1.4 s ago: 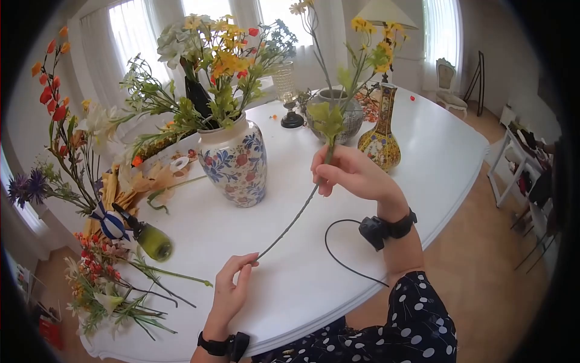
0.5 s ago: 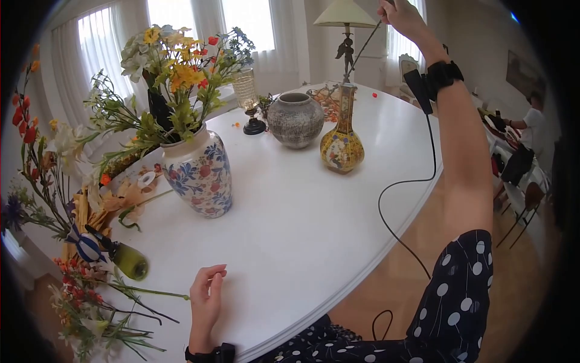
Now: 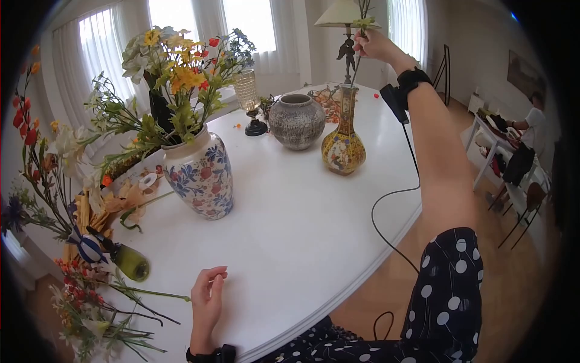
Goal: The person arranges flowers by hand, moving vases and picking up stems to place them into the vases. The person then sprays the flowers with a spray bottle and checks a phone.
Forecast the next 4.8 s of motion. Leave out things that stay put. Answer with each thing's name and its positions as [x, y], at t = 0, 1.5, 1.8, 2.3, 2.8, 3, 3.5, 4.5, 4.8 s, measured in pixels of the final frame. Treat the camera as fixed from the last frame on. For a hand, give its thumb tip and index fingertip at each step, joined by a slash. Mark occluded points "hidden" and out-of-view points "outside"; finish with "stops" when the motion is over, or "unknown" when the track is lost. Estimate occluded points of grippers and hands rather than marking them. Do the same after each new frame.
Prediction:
yellow flower sprig with green leaves: [364, 23] [367, 62] stops
forked pink orchid stem: [130, 289] [130, 289] [118, 287] [104, 287] [123, 280] [126, 279] [126, 281] [95, 250] [109, 278]
left hand: [219, 276]/[224, 270] [140, 298]/[143, 295] [133, 290]/[136, 288] [117, 298]/[122, 292] [144, 284]/[151, 280] [144, 283]/[152, 279] [140, 292]/[136, 285] [113, 285]/[104, 281] [87, 294]/[89, 273]
right hand: [357, 36]/[355, 37] [198, 296]/[196, 288] [194, 295]/[189, 289] [194, 291]/[190, 286] [182, 292]/[184, 298] [175, 283]/[175, 294] [173, 283]/[170, 291] [188, 236]/[184, 241] [207, 250]/[205, 256]

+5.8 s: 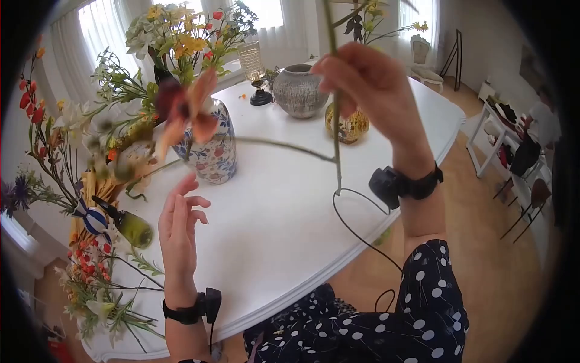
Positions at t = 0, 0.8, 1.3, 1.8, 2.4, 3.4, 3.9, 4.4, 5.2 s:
forked pink orchid stem: [333, 59] [351, 0] [358, 5] [360, 3] outside [331, 6] stops
left hand: [177, 195]/[190, 175] [197, 212]/[210, 207] [200, 213]/[213, 209] [200, 214]/[212, 211] [202, 214]/[213, 211] [198, 213]/[207, 208] [133, 244]/[124, 244] [137, 249]/[134, 253] [117, 271]/[116, 269]
right hand: [326, 64]/[317, 71] outside outside outside [340, 3]/[350, 7] [304, 41]/[313, 41] [185, 240]/[192, 236] [178, 275]/[183, 267] [180, 267]/[182, 260]

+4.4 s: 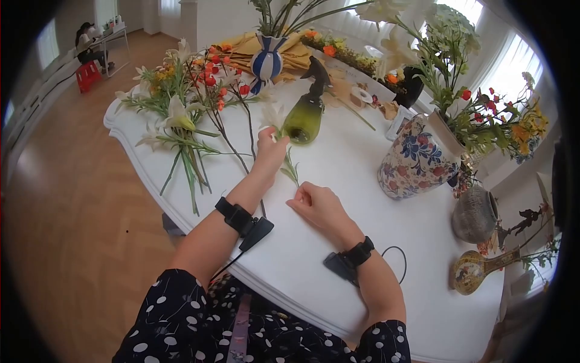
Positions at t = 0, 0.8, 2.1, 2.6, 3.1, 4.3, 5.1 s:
red blossom branch with hooked end: [216, 118] [232, 104] [209, 68] hidden [497, 20] [163, 116] [161, 94]
red blossom branch with long dark stem: [243, 102] [243, 102] [243, 102] [243, 102] [243, 102] [262, 80] [325, 25]
left hand: [287, 138]/[274, 132] [243, 121]/[243, 118] [254, 114]/[257, 103] [502, 91]/[498, 81] [493, 75]/[486, 78] [203, 148]/[209, 148] [192, 117]/[196, 115]
right hand: [291, 203]/[301, 204] [300, 202]/[306, 199] [288, 211]/[298, 209] [293, 217]/[302, 214] [293, 217]/[303, 214] [315, 171]/[318, 169] [447, 174]/[458, 170]

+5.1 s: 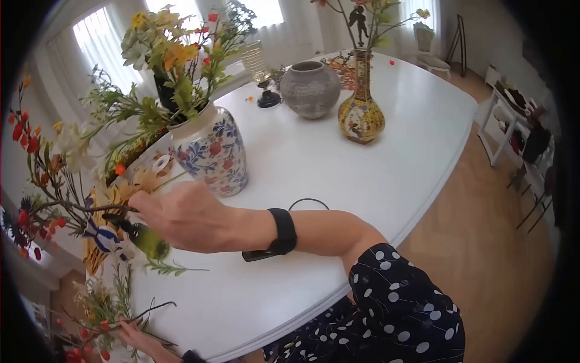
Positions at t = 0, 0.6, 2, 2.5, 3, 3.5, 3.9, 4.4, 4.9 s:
red blossom branch with hooked end: [100, 331] [101, 333] [70, 254] [94, 238] [93, 239] [95, 234] [96, 236] [93, 239] [85, 243]
red blossom branch with long dark stem: [77, 207] [33, 86] [387, 2] outside outside outside outside outside outside
left hand: [120, 321]/[120, 317] [117, 324]/[115, 324] [144, 273]/[148, 267] [162, 260]/[165, 254] [157, 262]/[160, 255] stops
right hand: [147, 215]/[143, 206] [193, 157]/[189, 139] [395, 5]/[360, 9] unknown

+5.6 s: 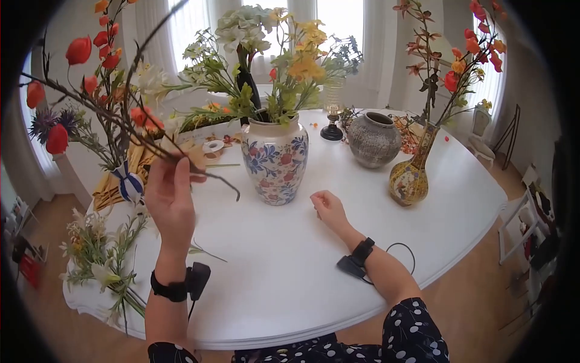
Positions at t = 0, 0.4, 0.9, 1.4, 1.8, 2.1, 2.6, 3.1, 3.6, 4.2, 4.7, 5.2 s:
red blossom branch with hooked end: [113, 118] [209, 33] [217, 65] [257, 78] [261, 82] stops
white lily stem: [190, 247] [190, 247] [190, 247] [190, 247] [190, 247] [190, 247] [190, 247] [145, 264] [150, 258] [149, 254] [156, 246] [156, 244]
white lily stem: hidden hidden hidden hidden [123, 292] [123, 292] [123, 292] [123, 292] [117, 288] [140, 242] [163, 226] [145, 245]
left hand: [184, 161]/[186, 153] [236, 62]/[236, 65] [265, 112]/[261, 113] [264, 116]/[259, 119] [262, 142]/[257, 140] [227, 198]/[221, 190] [157, 239]/[157, 236] [161, 240]/[168, 241] [128, 258]/[133, 250] [168, 237]/[181, 236] [190, 239]/[201, 242] [172, 238]/[182, 237]
right hand: [312, 198]/[312, 199] [313, 205]/[312, 207] [310, 209]/[309, 210] [309, 211]/[308, 212] [307, 212]/[307, 214] [306, 214]/[306, 216] [299, 220]/[299, 223] [222, 255]/[226, 252] [211, 249]/[214, 245] stops

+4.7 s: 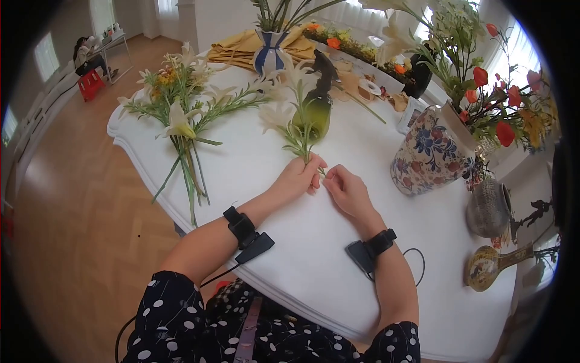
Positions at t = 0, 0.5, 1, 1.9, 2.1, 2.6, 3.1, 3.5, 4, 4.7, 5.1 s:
white lily stem: [295, 141] [290, 137] [293, 135] [308, 144] [298, 148] [292, 151] [289, 150] [300, 153] [322, 164] stops
white lily stem: [302, 123] [263, 126] [274, 123] [300, 138] [287, 141] [287, 155] stops
bunch of white lilies and yellow flowers: [179, 111] [179, 111] [179, 111] [179, 111] [179, 111] [179, 111] [190, 117] [216, 126] [227, 129] [227, 129] [230, 133]
left hand: [317, 157]/[323, 168] [300, 141]/[306, 147] [302, 144]/[306, 147] [316, 164]/[315, 161] [311, 163]/[307, 168] [211, 137]/[205, 140] [220, 162]/[198, 150] [260, 181]/[250, 167] [232, 156]/[238, 153] [232, 153]/[241, 151] [241, 182]/[245, 176]
right hand: [327, 182]/[331, 181] [327, 183]/[331, 182] [327, 185]/[331, 182] [331, 185]/[331, 182] [327, 185]/[330, 182] [325, 183]/[329, 180] [325, 184]/[328, 181] [326, 182]/[329, 180] [298, 199]/[301, 190] [326, 175]/[323, 176] [308, 191]/[310, 183]

